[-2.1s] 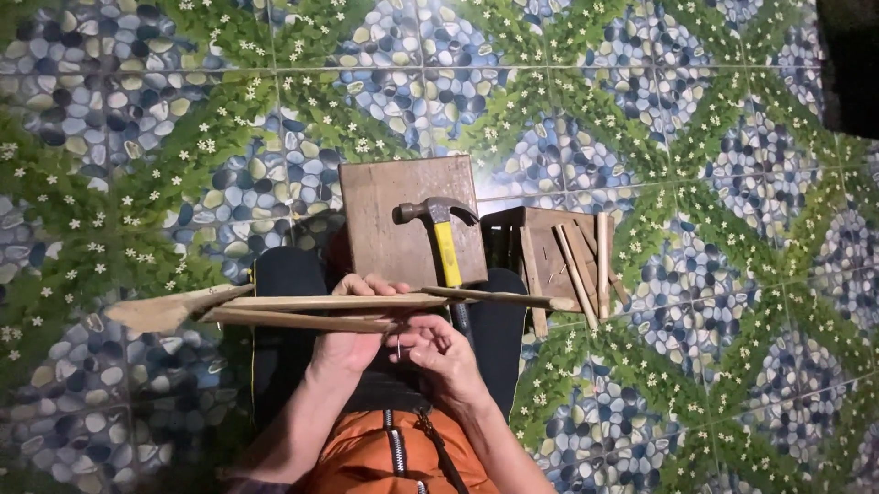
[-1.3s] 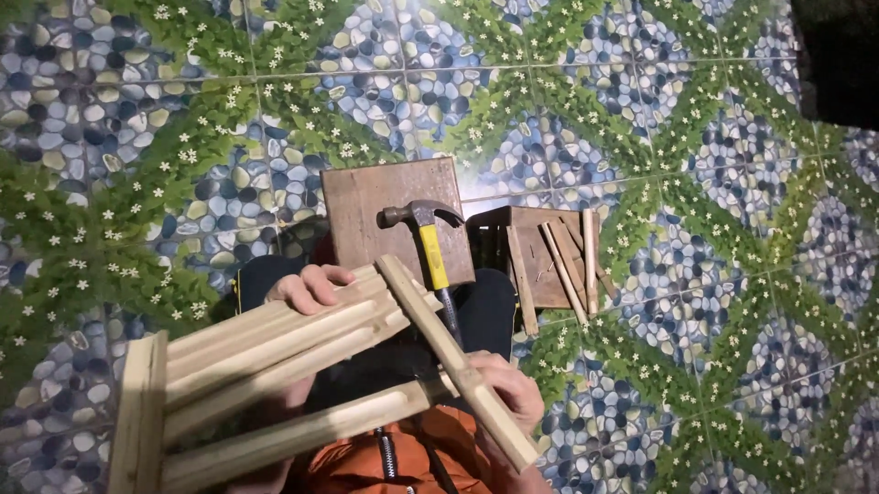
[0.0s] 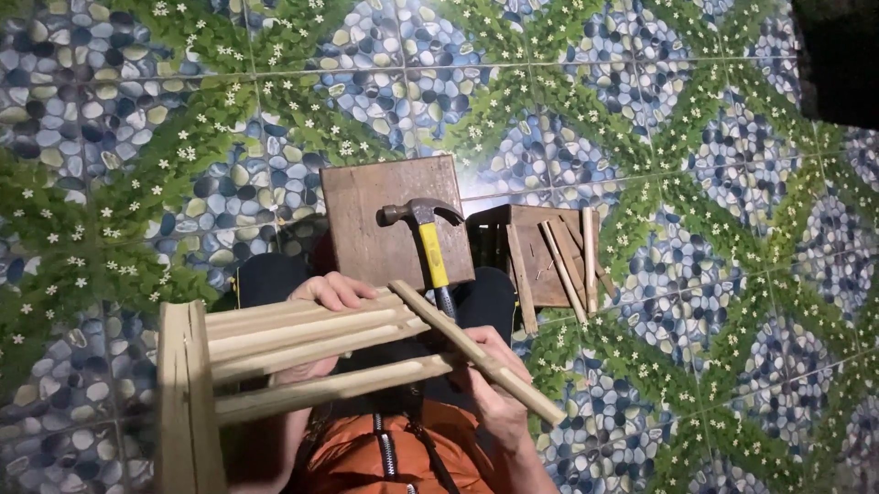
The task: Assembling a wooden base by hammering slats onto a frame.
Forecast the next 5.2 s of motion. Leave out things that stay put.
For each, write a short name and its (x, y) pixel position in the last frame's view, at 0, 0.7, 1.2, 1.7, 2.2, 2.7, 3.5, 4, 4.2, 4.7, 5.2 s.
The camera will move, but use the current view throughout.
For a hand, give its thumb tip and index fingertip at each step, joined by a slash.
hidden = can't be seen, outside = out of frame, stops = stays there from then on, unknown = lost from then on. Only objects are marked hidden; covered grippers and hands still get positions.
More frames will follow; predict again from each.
bamboo slat panel: (316, 354) (325, 333) (318, 357) (323, 386) (327, 390) (373, 292) (394, 273) (393, 271) (392, 272) (394, 273) (432, 300)
left hand: (320, 344)/(338, 311) (321, 325)/(353, 313) (325, 369)/(347, 316) (311, 343)/(343, 329) (305, 339)/(348, 331) (362, 333)/(356, 292) (386, 326)/(390, 282) (391, 324)/(383, 282) (390, 323)/(380, 284) (384, 322)/(392, 288) (381, 318)/(342, 315)
right hand: (463, 360)/(452, 350) (459, 363)/(458, 347) (459, 357)/(465, 331) (468, 384)/(462, 349) (449, 391)/(455, 344) (453, 361)/(453, 339) (461, 337)/(451, 323) (462, 335)/(453, 323) (452, 330)/(443, 313) (459, 340)/(448, 328) (505, 351)/(503, 361)

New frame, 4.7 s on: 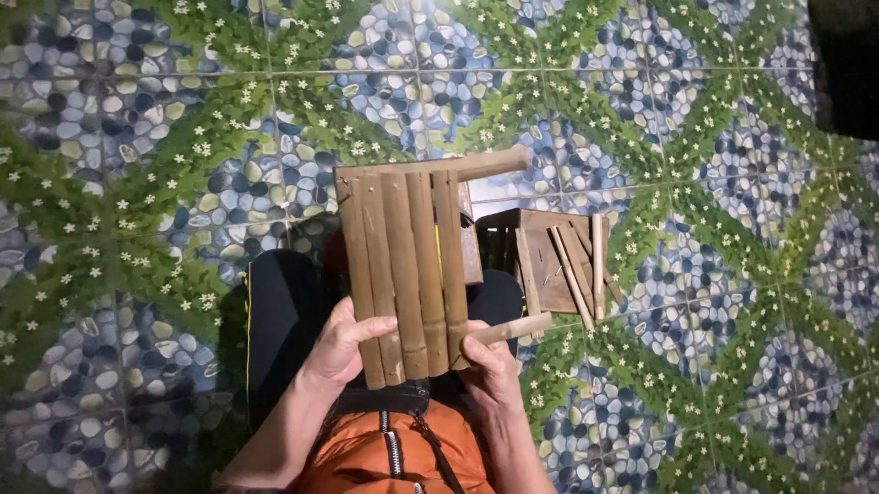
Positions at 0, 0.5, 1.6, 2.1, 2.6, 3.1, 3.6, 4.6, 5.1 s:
bamboo slat panel: (405, 273) (442, 300) (468, 371) (453, 363) (407, 321) (374, 325) (361, 296) (362, 248) (331, 235)
left hand: (395, 321)/(402, 287) (391, 317)/(353, 312) (415, 341)/(408, 288) (401, 320)/(400, 279) (324, 275)/(317, 246) (282, 280)/(283, 260) (279, 269)/(274, 254) (379, 293)/(361, 260) (342, 280)/(326, 247)
right hand: (467, 342)/(456, 330) (513, 354)/(511, 364) (557, 371)/(542, 368) (547, 351)/(536, 352) (521, 293)/(507, 285) (466, 300)/(457, 283) (439, 257)/(433, 248) (436, 262)/(433, 245) (427, 287)/(441, 261)

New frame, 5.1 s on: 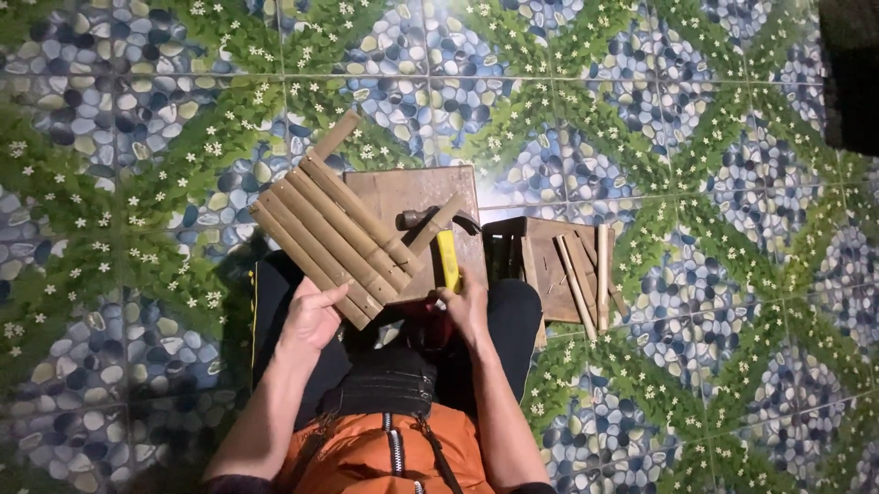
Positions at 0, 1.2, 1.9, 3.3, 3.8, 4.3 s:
bamboo slat panel: (338, 237) (384, 223) stops
claw hammer with yellow and black handle: (448, 259) (506, 321) (490, 331) (465, 325) stops
left hand: (348, 283)/(332, 249) (387, 264)/(353, 259) (441, 293)/(445, 245) (422, 283)/(444, 247) (426, 290)/(442, 246) (420, 278)/(443, 245)
right hand: (431, 291)/(446, 266) (492, 354)/(511, 332) (483, 358)/(493, 313) (466, 350)/(477, 308) stops

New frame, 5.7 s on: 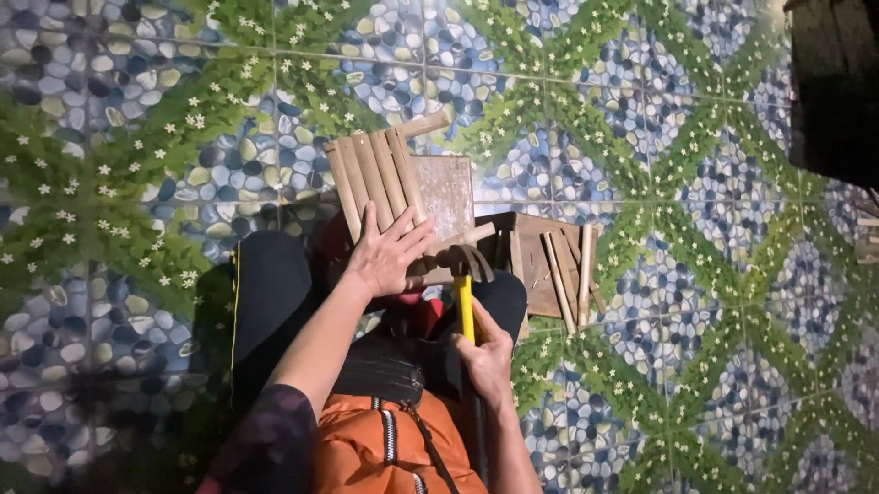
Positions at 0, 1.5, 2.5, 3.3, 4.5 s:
right hand: (449, 338)/(464, 295) (453, 336)/(465, 292) (456, 338)/(469, 296) (468, 326)/(472, 294) (454, 314)/(461, 283)

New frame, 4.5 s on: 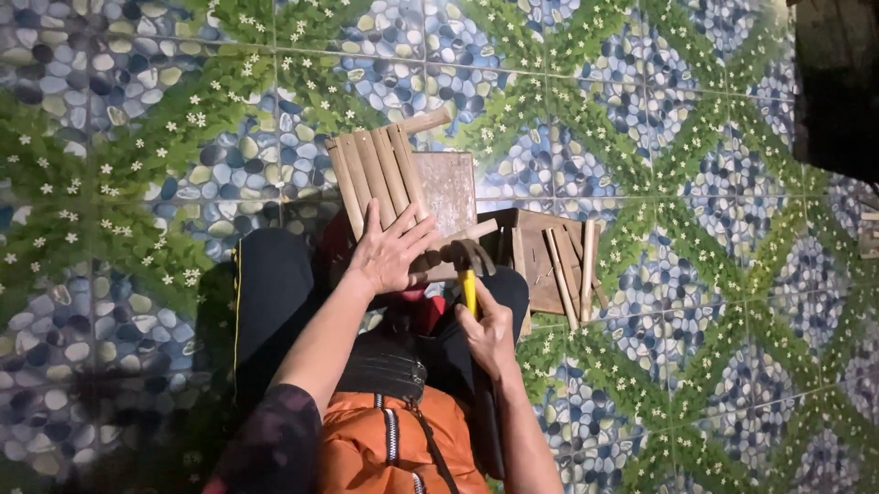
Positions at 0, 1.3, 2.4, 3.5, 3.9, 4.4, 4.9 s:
claw hammer with yellow and black handle: (470, 299) (471, 299) (469, 298) (496, 291) stops
right hand: (456, 310)/(463, 279) (458, 309)/(465, 279) (455, 309)/(460, 280) (461, 274)/(476, 274) (456, 271)/(476, 274) (470, 280)/(484, 281) (464, 273)/(482, 271)

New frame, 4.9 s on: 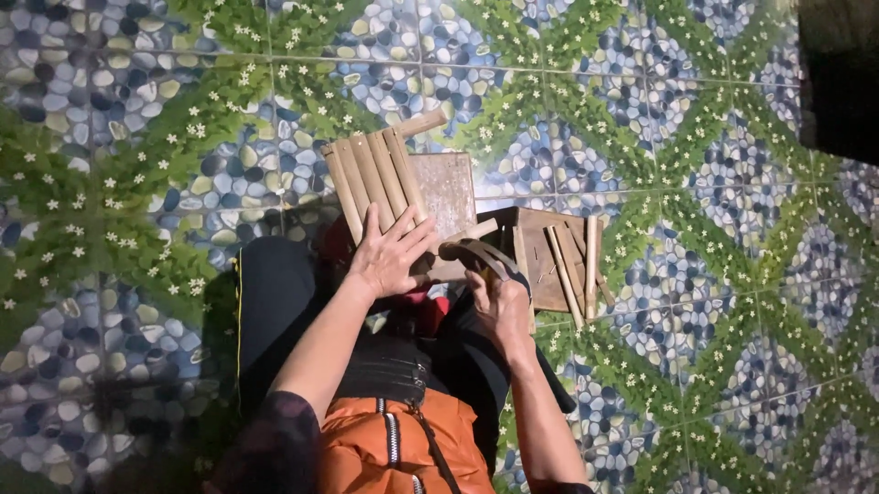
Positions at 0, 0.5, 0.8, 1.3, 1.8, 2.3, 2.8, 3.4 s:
right hand: (461, 275)/(480, 272) (452, 283)/(467, 285) (455, 280)/(473, 279) (455, 276)/(473, 277) (452, 276)/(468, 279) (461, 276)/(474, 276) (457, 276)/(473, 267) (475, 283)/(476, 258)

